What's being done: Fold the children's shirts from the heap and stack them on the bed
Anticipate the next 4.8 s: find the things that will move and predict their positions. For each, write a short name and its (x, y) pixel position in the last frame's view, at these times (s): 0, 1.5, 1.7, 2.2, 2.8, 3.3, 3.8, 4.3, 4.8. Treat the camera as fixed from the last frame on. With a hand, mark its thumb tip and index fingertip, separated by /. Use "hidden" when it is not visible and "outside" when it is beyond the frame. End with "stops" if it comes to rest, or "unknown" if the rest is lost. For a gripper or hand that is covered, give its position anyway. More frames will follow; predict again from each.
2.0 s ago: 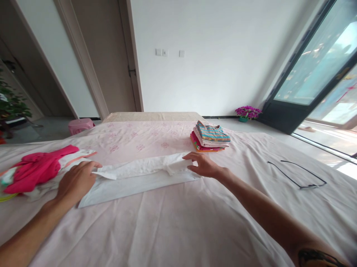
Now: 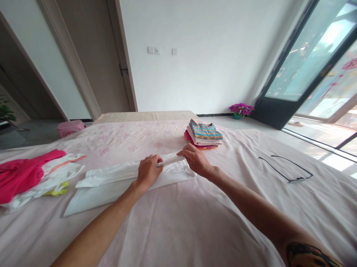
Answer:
plain white shirt: (133, 181) (133, 178) (133, 178) (135, 178) (141, 177) (136, 178) (134, 178) (134, 175) (157, 171)
left hand: (160, 165)/(161, 163) (82, 186)/(90, 184) (77, 192)/(85, 192) (124, 173)/(132, 168) (139, 179)/(143, 167) (93, 183)/(95, 172) (87, 187)/(77, 188) (103, 167)/(102, 164) (153, 168)/(148, 162)
right hand: (184, 154)/(177, 156) (179, 174)/(165, 169) (182, 172)/(168, 170) (184, 180)/(176, 179) (165, 166)/(164, 157) (170, 165)/(170, 155) stops

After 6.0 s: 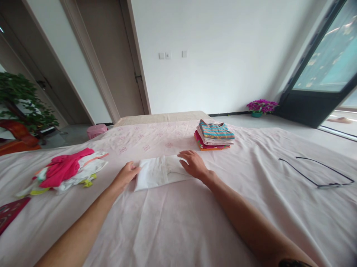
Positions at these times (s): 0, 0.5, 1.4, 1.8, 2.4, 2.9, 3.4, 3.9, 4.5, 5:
plain white shirt: (164, 171) (150, 172) (162, 175) (168, 172) (173, 174) (169, 173) stops
left hand: (141, 167)/(137, 162) (131, 172)/(133, 167) (167, 161)/(162, 150) (160, 162)/(162, 155) (173, 170)/(173, 161) (156, 173)/(156, 162) (149, 172)/(150, 164) (161, 182)/(158, 165) (160, 181)/(157, 164) (163, 187)/(167, 172)
right hand: (181, 161)/(177, 157) (166, 182)/(157, 178) (172, 150)/(163, 158) (173, 166)/(171, 164) (173, 163)/(172, 153) (180, 162)/(179, 157) (188, 160)/(184, 157) (181, 159)/(182, 163) (179, 159)/(181, 163) (176, 163)/(173, 157)

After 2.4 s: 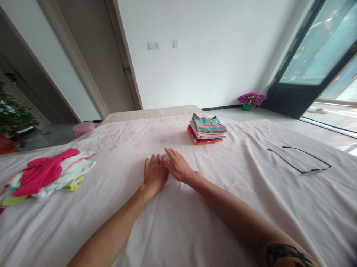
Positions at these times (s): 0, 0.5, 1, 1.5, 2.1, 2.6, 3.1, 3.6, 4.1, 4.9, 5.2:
left hand: (167, 166)/(166, 157) (148, 171)/(148, 160) (141, 170)/(142, 161) (154, 180)/(150, 163) (153, 179)/(150, 161) (156, 185)/(160, 169) (157, 185)/(159, 169) (153, 182)/(155, 166) (149, 176)/(151, 163) stops
right hand: (166, 159)/(165, 150) (174, 158)/(172, 153) (181, 155)/(177, 153) (174, 155)/(175, 159) (172, 155)/(175, 159) (169, 159)/(167, 154) (174, 160)/(173, 159) (170, 159)/(173, 161) (169, 157)/(169, 158) stops

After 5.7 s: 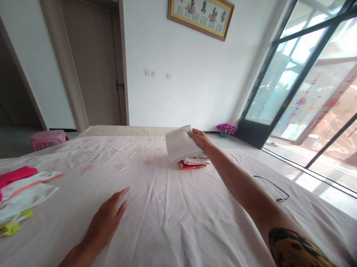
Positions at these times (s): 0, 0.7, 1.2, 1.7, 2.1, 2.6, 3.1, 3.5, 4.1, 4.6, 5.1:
plain white shirt: (181, 144) (194, 143) (194, 145) (193, 146) (189, 148) (194, 147) stops
bright pink-red shirt: (11, 178) (11, 178) (11, 178) (11, 178) (11, 178) (11, 178) (11, 178) (11, 178) outside outside outside
left hand: (125, 200)/(129, 190) (127, 203)/(131, 192) (128, 205)/(134, 197) (129, 206)/(135, 197) (129, 205)/(136, 196) (128, 205)/(136, 197) (105, 206)/(117, 198) outside outside outside outside
right hand: (188, 133)/(187, 133) (200, 137)/(198, 137) (200, 140)/(199, 142) (187, 140)/(188, 136) (184, 146)/(183, 143) (174, 163)/(170, 162) (172, 195)/(169, 184) (173, 192)/(171, 183) (176, 190)/(174, 183) stops

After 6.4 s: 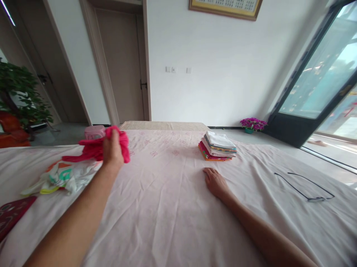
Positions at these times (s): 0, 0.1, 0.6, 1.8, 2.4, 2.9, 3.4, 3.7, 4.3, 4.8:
bright pink-red shirt: (102, 149) (126, 154) (159, 171) (158, 172) (159, 170) (157, 171) (157, 170) (157, 169) (159, 170) (161, 170)
left hand: (129, 135)/(130, 132) (149, 146)/(149, 138) (141, 175)/(138, 167) (129, 170)/(127, 168) (140, 200)/(144, 195) (137, 186)/(134, 187) (126, 176)/(122, 177) (120, 175)/(118, 176) (118, 174)/(117, 172) (142, 167)/(140, 162)

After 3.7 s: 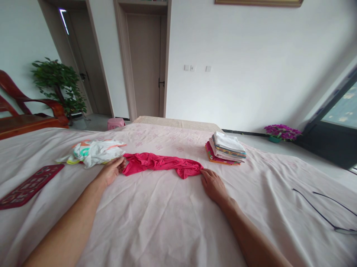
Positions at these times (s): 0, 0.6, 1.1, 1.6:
left hand: (125, 159)/(123, 160) (123, 158)/(123, 157) (144, 155)/(143, 151) (149, 156)/(152, 156)
right hand: (203, 178)/(200, 170) (203, 178)/(200, 170) (203, 177)/(201, 168) (200, 165)/(202, 161)

